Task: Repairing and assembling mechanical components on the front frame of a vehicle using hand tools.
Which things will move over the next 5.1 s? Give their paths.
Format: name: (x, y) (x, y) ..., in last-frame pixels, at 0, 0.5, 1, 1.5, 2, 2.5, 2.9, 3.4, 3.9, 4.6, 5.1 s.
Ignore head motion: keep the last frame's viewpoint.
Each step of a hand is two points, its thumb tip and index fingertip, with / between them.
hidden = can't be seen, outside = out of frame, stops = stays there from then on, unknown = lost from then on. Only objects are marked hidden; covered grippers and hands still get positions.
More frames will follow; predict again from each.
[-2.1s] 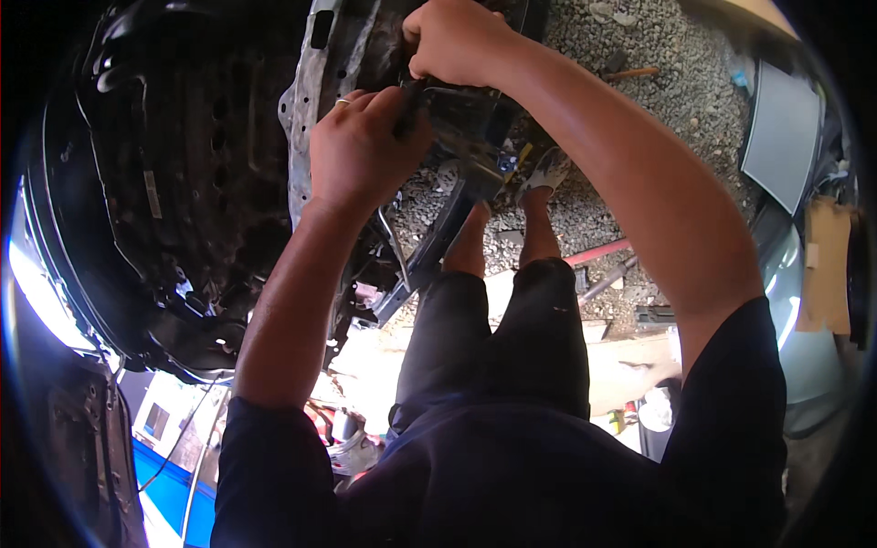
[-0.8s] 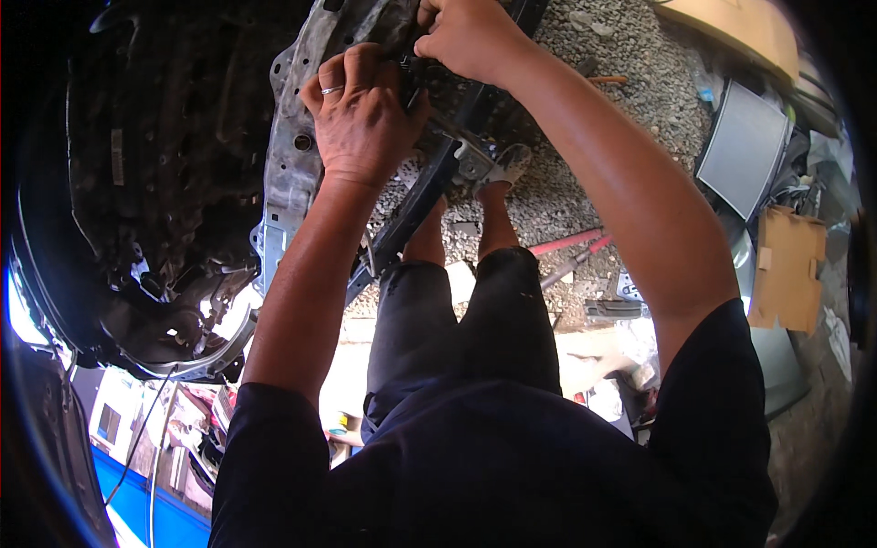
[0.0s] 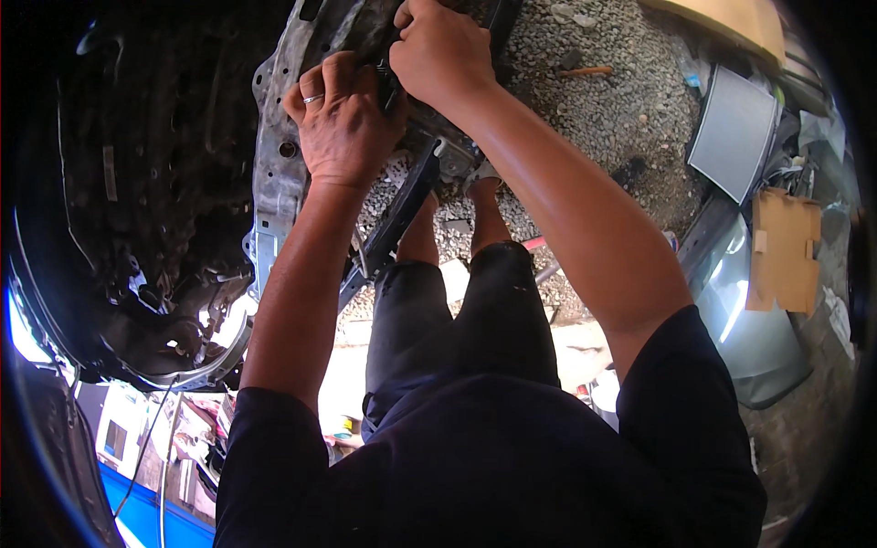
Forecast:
black hood latch with spring: (388, 77) (384, 77) (383, 77) (389, 71) (392, 67) (392, 69) (386, 73) (363, 94) (367, 91) stops
left hand: (403, 101)/(371, 70) (404, 104)/(368, 72) (402, 98)/(368, 74) (406, 99)/(372, 77) (401, 95)/(373, 77) (402, 94)/(372, 74) (404, 95)/(369, 70) (353, 103)/(348, 68) (360, 137)/(330, 60) (373, 128)/(309, 53) (378, 126)/(313, 53)
right hand: (404, 43)/(405, 22) (399, 46)/(399, 27) (396, 47)/(399, 25) (395, 44)/(402, 38) (396, 47)/(406, 43) (392, 46)/(405, 43) (405, 40)/(405, 22) (564, 119)/(548, 97) (408, 106)/(411, 95) (398, 94)/(402, 87) (394, 99)/(402, 86)

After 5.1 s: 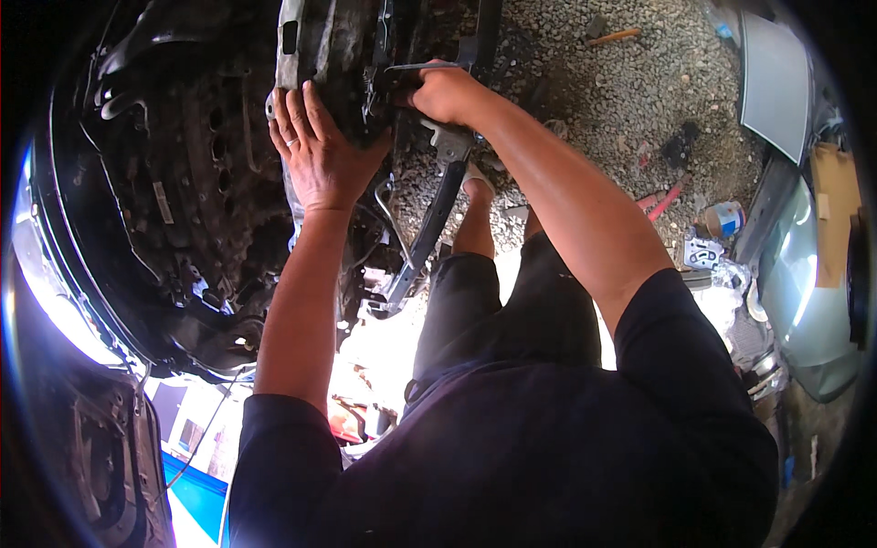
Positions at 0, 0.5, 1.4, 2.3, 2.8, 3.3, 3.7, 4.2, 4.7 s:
L-shaped socket wrench: hidden hidden hidden hidden hidden hidden (529, 101) (568, 163) (538, 219)
black hood latch with spring: (371, 101) hidden hidden (356, 106) (342, 127) (324, 160) (311, 139) (326, 115) (348, 95)
left hand: (386, 129)/(305, 80) (371, 102)/(350, 67) (346, 119)/(322, 79) (363, 128)/(292, 88) (354, 140)/(303, 92) (345, 142)/(320, 116) (347, 150)/(313, 130) (349, 136)/(292, 100) (356, 144)/(299, 77)
right hand: (405, 99)/(414, 85) (547, 142)/(540, 135) (579, 221)/(580, 223) (595, 222)/(590, 223) (551, 76)/(551, 68) (522, 43)/(524, 32) (545, 91)/(542, 78) (581, 191)/(575, 173) (555, 262)/(560, 244)

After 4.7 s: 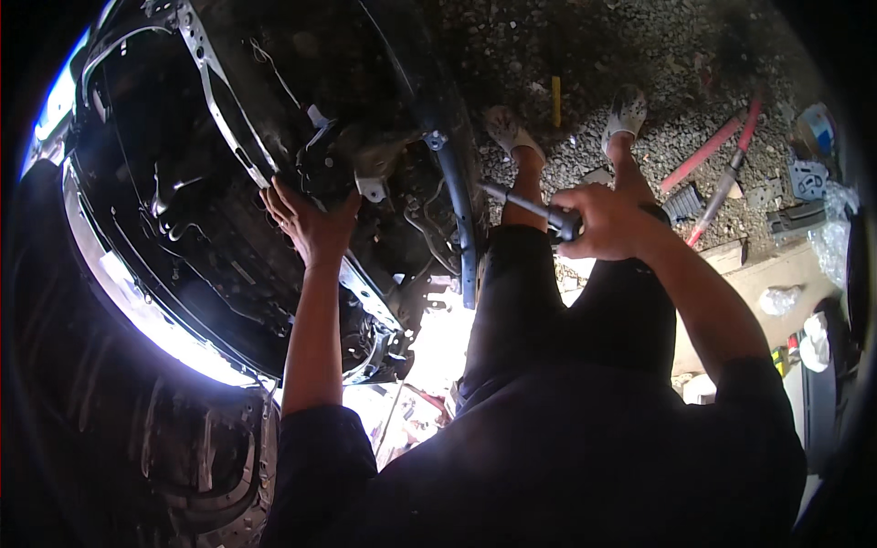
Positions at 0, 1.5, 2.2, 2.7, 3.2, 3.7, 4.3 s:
L-shaped socket wrench: (534, 207) (456, 254) (452, 234) (429, 192) (435, 182) (471, 120) (409, 138)
left hand: (350, 193)/(271, 174) (398, 254)/(414, 252) (413, 216)/(434, 215) (385, 180)/(399, 176) (383, 180)/(395, 174) (404, 186)/(423, 184) (333, 161)/(319, 176)
right hand: (565, 252)/(572, 227) (494, 294)/(486, 261) (490, 275)/(477, 248) (487, 217)/(463, 188) (494, 202)/(476, 176) (535, 140)/(503, 114) (476, 131)/(436, 123)

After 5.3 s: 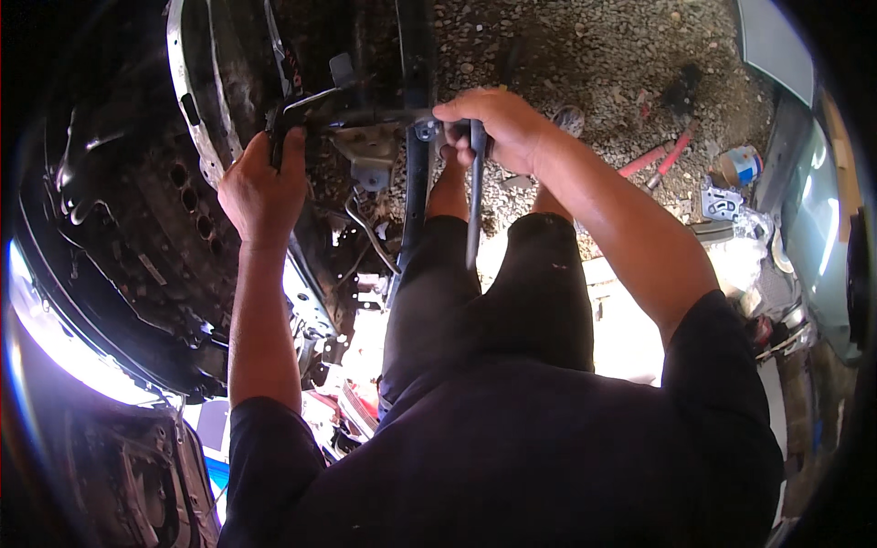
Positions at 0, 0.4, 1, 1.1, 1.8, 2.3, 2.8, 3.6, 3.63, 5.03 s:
right hand: (438, 125)/(451, 128) (438, 111)/(459, 115) (435, 108)/(444, 113) (433, 99)/(440, 101) (437, 96)/(444, 98) (438, 98)/(451, 105) (437, 87)/(449, 99) (435, 105)/(454, 96) (436, 103)/(452, 101) (445, 88)/(447, 102)

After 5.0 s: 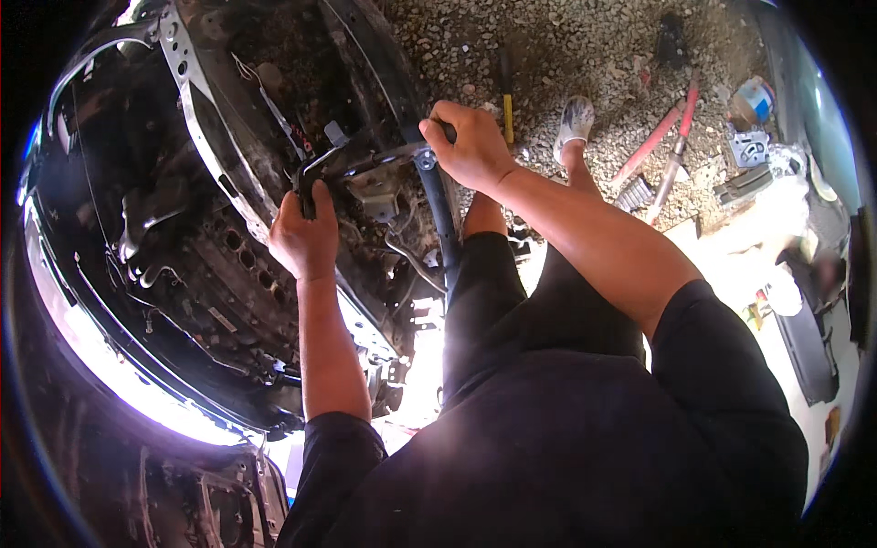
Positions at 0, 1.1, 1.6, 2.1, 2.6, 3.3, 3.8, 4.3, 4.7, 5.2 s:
L-shaped socket wrench: hidden (511, 208) (421, 214) (413, 200) (411, 203) (427, 201) (413, 191) (409, 185) (408, 190) (410, 195)
left hand: (321, 183)/(308, 206) (313, 277)/(302, 275) (370, 213)/(391, 201) (369, 209)/(374, 198) (376, 205)/(380, 198) (379, 198)/(382, 200) (370, 197)/(374, 196) (361, 196)/(370, 197) (358, 200)/(368, 202) (352, 205)/(362, 203)
right hand: (426, 120)/(435, 131) (539, 192)/(536, 189) (444, 229)/(445, 208) (432, 206)/(441, 180) (439, 209)/(448, 184) (431, 188)/(447, 190) (428, 167)/(437, 170) (425, 163)/(435, 170) (418, 147)/(427, 153) (424, 160)/(434, 172)

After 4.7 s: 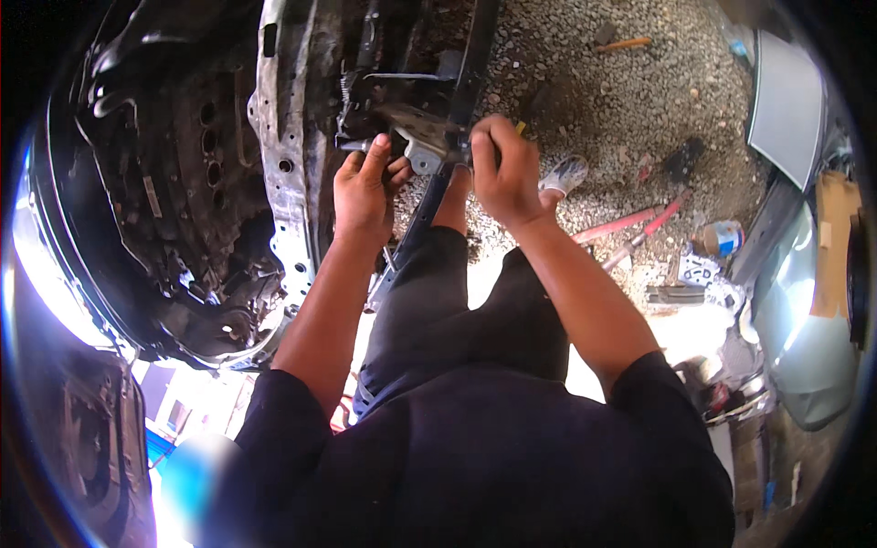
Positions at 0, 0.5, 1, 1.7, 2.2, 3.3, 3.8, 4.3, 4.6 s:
L-shaped socket wrench: (441, 156) (436, 162) (431, 155) (438, 154) (434, 163) (437, 170) (446, 174) (450, 170) (448, 155)
left hand: (381, 138)/(385, 146) (373, 140)/(379, 144) (367, 141)/(376, 140) (368, 140)/(380, 144) (356, 144)/(374, 141) (357, 144)/(370, 142) (388, 139)/(394, 138) stops
right hand: (486, 125)/(482, 134) (474, 139)/(470, 154) (473, 134)/(467, 144) (474, 135)/(474, 138) (475, 132)/(475, 142) (457, 153)/(459, 167) (479, 156)/(475, 169) (475, 161)/(471, 172) (491, 129)/(488, 141)

